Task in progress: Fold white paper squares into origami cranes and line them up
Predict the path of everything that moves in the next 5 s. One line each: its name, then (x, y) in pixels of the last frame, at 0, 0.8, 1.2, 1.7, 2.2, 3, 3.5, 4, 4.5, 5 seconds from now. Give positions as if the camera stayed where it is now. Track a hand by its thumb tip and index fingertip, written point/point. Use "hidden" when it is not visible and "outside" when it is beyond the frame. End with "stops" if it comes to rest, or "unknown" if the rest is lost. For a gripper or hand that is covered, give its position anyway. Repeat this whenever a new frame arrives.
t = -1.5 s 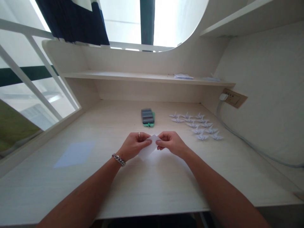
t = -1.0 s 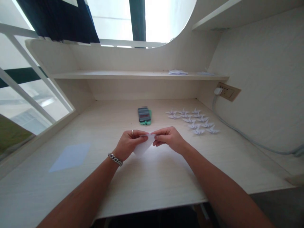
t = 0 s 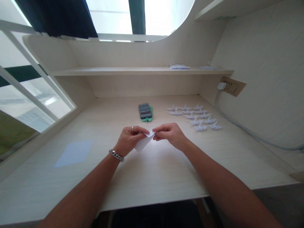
left hand: (148, 134)/(149, 134) (150, 138)/(151, 137) (145, 133)/(149, 129) (150, 136)/(149, 136) (151, 137)/(150, 136) (149, 136)/(148, 135) (149, 137)/(147, 136) (150, 138)/(149, 138) (151, 138)/(149, 141) (149, 133)/(148, 137)
right hand: (155, 135)/(152, 131) (151, 137)/(150, 137) (151, 136)/(150, 136) (151, 137)/(149, 136) (150, 139)/(149, 137) (150, 139)/(150, 134) (151, 142)/(148, 135) (149, 139)/(148, 139) (150, 140)/(152, 142) (152, 137)/(153, 140)

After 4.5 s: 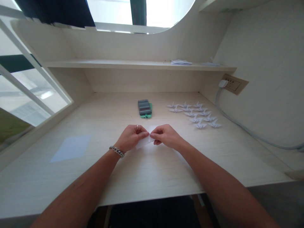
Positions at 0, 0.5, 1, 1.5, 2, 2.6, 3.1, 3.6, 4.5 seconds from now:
folded white paper: (145, 141) (146, 139) (148, 139) (141, 133) (142, 133) (147, 146) (154, 136) (155, 132) (150, 133)
left hand: (150, 134)/(148, 137) (148, 129)/(147, 134) (150, 133)/(148, 136) (143, 127)/(141, 130) (144, 126)/(142, 130) (151, 137)/(151, 140) (145, 131)/(145, 134) (146, 133)/(148, 129) (149, 132)/(148, 132)
right hand: (149, 136)/(150, 138) (151, 134)/(152, 137) (153, 135)/(153, 138) (156, 129)/(155, 131) (159, 131)/(158, 133) (153, 135)/(154, 138) (160, 126)/(163, 128) (160, 125)/(163, 128) (154, 128)/(154, 128)

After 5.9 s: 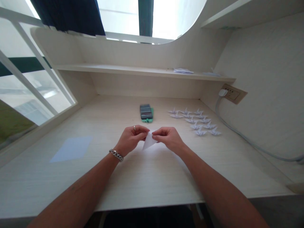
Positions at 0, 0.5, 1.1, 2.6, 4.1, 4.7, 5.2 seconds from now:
folded white paper: (149, 141) (148, 141) (147, 139) (146, 134) (146, 134) (147, 136) (146, 139)
right hand: (152, 138)/(152, 135) (151, 138)/(151, 135) (150, 136)/(152, 133) (150, 136)/(151, 132) (150, 139)/(149, 137) (152, 131)/(152, 137) (148, 138)/(151, 142)

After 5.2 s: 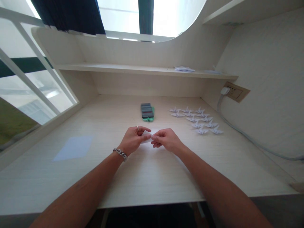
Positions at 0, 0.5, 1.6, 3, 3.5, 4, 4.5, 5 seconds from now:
folded white paper: (147, 137) (146, 139) (143, 134) (147, 137) (148, 136) (152, 142) (143, 131) (145, 131)
left hand: (152, 136)/(151, 132) (152, 133)/(149, 136) (146, 127)/(143, 130) (150, 130)/(147, 132) (150, 130)/(149, 133) (154, 134)/(152, 138) (142, 125)/(139, 127) (143, 125)/(141, 127)
right hand: (149, 136)/(152, 141) (151, 136)/(153, 140) (155, 133)/(157, 136) (154, 135)/(154, 138) (155, 135)/(155, 137) (154, 136)/(154, 139) (159, 131)/(159, 133) (159, 134)/(159, 136)

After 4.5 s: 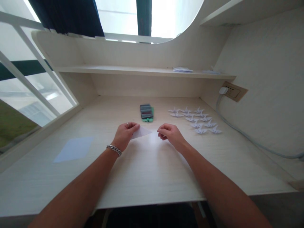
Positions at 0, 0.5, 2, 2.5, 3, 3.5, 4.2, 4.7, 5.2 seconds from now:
folded white paper: (143, 132) (145, 131) (156, 138) (156, 138) (150, 130) (150, 130) (148, 127) stops
left hand: (141, 126)/(139, 128) (142, 125)/(140, 127) (150, 137)/(150, 140) (152, 135)/(150, 139) (154, 137)/(151, 139) (152, 133)/(148, 136) (147, 127)/(143, 128) (148, 128)/(144, 120) (148, 131)/(146, 123)
right hand: (158, 132)/(158, 134) (158, 134)/(158, 136) (158, 128)/(160, 131) (158, 126)/(159, 130) (154, 131)/(155, 133) (154, 130)/(155, 130) (153, 133)/(153, 132) (151, 132)/(153, 129) (151, 134)/(152, 129)

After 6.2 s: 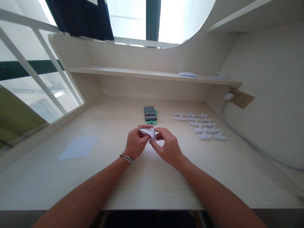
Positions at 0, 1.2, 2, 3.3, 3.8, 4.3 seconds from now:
folded white paper: (149, 132) (159, 133) (160, 139) (160, 137) (155, 131) (155, 132)
left hand: (152, 135)/(152, 127) (156, 138)/(157, 124) (156, 137)/(155, 134) (157, 137)/(156, 133) (153, 132)/(151, 129) (157, 135)/(155, 125)
right hand: (153, 141)/(152, 131) (162, 133)/(158, 127) (160, 137)/(156, 134) (160, 136)/(157, 136) (160, 131)/(159, 128) (159, 132)/(158, 126)

